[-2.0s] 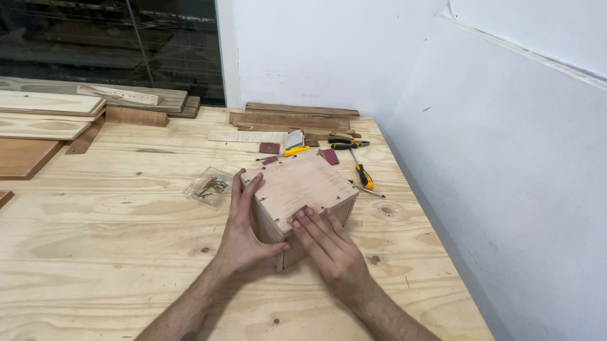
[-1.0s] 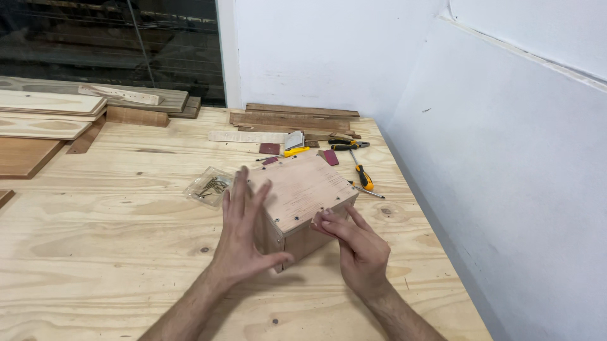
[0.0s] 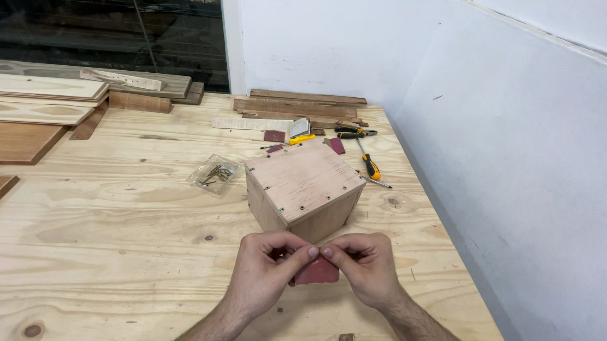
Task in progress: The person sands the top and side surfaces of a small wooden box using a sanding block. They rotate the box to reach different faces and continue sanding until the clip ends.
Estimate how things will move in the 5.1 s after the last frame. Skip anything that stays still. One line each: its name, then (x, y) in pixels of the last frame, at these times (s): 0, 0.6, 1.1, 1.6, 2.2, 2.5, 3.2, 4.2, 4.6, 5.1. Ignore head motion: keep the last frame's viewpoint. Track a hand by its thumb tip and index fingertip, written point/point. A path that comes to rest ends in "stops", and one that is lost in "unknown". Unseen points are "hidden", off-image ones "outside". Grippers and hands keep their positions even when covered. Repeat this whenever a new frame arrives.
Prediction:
folded maroon sandpaper: (317, 269) (311, 254) (317, 200) (347, 182) (319, 195) (350, 184) (308, 204) (320, 199) (319, 199) (354, 181)
left hand: (318, 249)/(317, 257) (311, 251)/(310, 236) (285, 250)/(241, 168) (294, 249)/(247, 166) (291, 247)/(245, 167) (290, 247)/(246, 167) (292, 247)/(244, 167) (301, 248)/(250, 165) (297, 252)/(244, 172) (298, 248)/(246, 169)
right hand: (324, 249)/(320, 254) (321, 252)/(313, 240) (335, 221)/(312, 207) (352, 204)/(337, 182) (341, 219)/(319, 194) (359, 206)/(340, 183) (321, 224)/(297, 209) (326, 222)/(307, 206) (328, 222)/(312, 203) (364, 205)/(340, 184)

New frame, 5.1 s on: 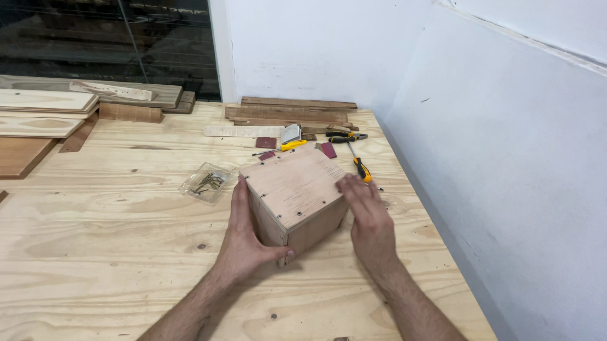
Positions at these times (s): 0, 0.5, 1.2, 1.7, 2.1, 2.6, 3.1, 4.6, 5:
folded maroon sandpaper: (345, 184) (340, 187) (322, 197) (347, 183) (361, 177) (319, 202) (331, 183) (300, 211) (304, 205)
left hand: (292, 253)/(238, 176) (293, 253)/(238, 176) (292, 254)/(238, 176) (280, 235)/(257, 171) (298, 229)/(270, 188) (307, 247)/(290, 195) (312, 242)/(303, 190) (299, 244)/(290, 195) (300, 243)/(290, 193)
right hand: (356, 207)/(331, 188) (355, 213)/(332, 188) (330, 221)/(314, 203) (350, 203)/(335, 184) (379, 210)/(354, 175) (330, 226)/(315, 206) (338, 198)/(327, 181) (315, 227)/(299, 209) (332, 221)/(305, 203)

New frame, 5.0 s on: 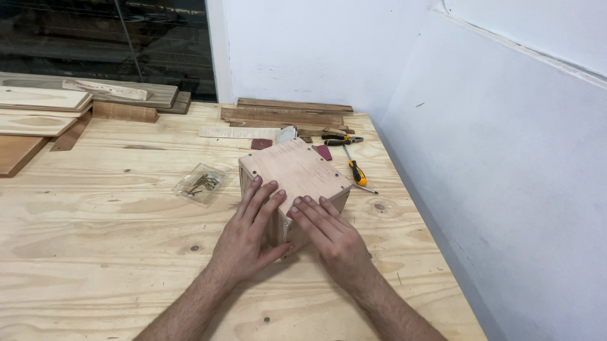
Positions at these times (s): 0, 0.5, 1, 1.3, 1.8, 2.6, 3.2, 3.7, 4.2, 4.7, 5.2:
folded maroon sandpaper: (298, 207) (317, 195) (339, 183) (304, 202) (326, 190) (325, 190) (330, 189) (314, 189) (292, 164) (293, 151) (306, 195)
left hand: (293, 245)/(283, 194) (291, 245)/(283, 195) (291, 244)/(283, 195) (292, 244)/(283, 194) (293, 245)/(283, 194) (293, 245)/(283, 194) (269, 220)/(241, 172) (257, 198)/(239, 177) (260, 198)/(240, 176) stops
right hand: (325, 223)/(298, 205) (338, 218)/(311, 197) (356, 210)/(329, 183) (322, 223)/(299, 204) (346, 216)/(318, 192) (352, 219)/(318, 192) (353, 219)/(325, 189) (337, 203)/(307, 191) (310, 173)/(284, 167) (304, 159)/(284, 156) (332, 197)/(301, 198)

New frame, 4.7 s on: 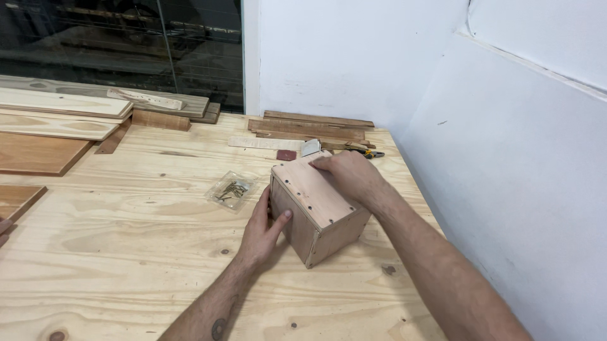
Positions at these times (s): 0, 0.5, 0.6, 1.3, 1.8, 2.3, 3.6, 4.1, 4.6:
small wooden box: (318, 207) (317, 206) (317, 205) (317, 206) (319, 206) (319, 206) (320, 218) (323, 240) (325, 246)
folded maroon sandpaper: (320, 164) (333, 206) (328, 192) (320, 198) (303, 179) (317, 205) (345, 213) (350, 220) (353, 229)
left hand: (292, 208)/(270, 185) (292, 208)/(268, 184) (293, 209)/(269, 184) (291, 209)/(269, 185) (292, 212)/(268, 187) (291, 213)/(269, 187) (289, 188)/(279, 177) (288, 207)/(292, 194) (288, 213)/(294, 198)
right hand: (331, 172)/(311, 168) (359, 209)/(329, 209) (348, 197)/(321, 196) (340, 207)/(315, 199) (316, 188)/(295, 183) (345, 208)/(316, 206) (369, 222)/(336, 219) (394, 260)/(335, 229) (392, 260)/(342, 239)

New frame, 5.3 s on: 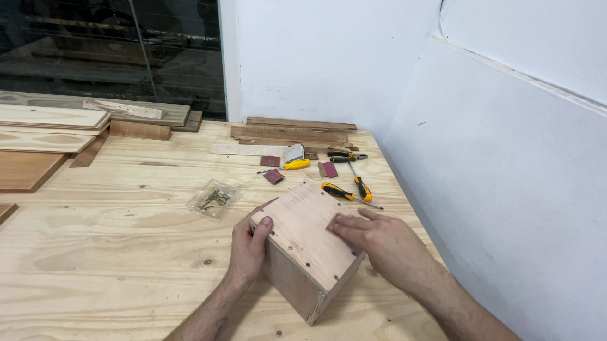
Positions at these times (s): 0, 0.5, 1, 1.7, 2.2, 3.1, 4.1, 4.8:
folded maroon sandpaper: (337, 224) (311, 219) (287, 209) (287, 187) (280, 193) (312, 178) (278, 214) (305, 224)
left hand: (271, 217)/(278, 202) (271, 217)/(278, 202) (272, 216)/(278, 202) (272, 217)/(276, 201) (273, 218)/(275, 197) (271, 218)/(276, 197) (271, 217)/(277, 198) (274, 223)/(254, 191)
right hand: (383, 259)/(323, 234) (331, 233)/(304, 228) (309, 212)/(281, 212) (299, 201)/(276, 194) (293, 202)/(279, 201) (314, 187)/(300, 181) (294, 222)/(273, 218) (334, 225)/(302, 223)

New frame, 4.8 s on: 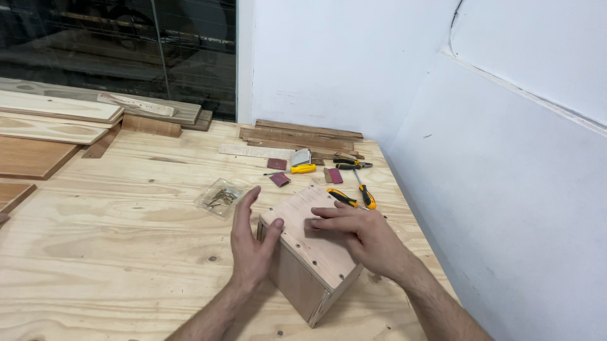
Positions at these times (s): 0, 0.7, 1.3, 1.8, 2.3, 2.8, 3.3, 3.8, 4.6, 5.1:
folded maroon sandpaper: (312, 225) (339, 239) (352, 222) (345, 216) (365, 253) (338, 228) (356, 273) (333, 241) (303, 210) (273, 213)
left hand: (282, 223)/(264, 191) (318, 249)/(332, 243) (336, 238)/(348, 237) (337, 239)/(357, 233) (344, 256)/(369, 266) (325, 251)/(338, 251) (327, 266)/(353, 279) (313, 261)/(334, 268) (287, 230)/(299, 234) (239, 212)/(261, 224)
right hand: (340, 228)/(309, 224) (386, 241)/(377, 203) (390, 240)/(356, 232) (391, 239)/(356, 228) (388, 244)/(359, 225) (370, 245)/(351, 233) (372, 244)/(351, 233) stops

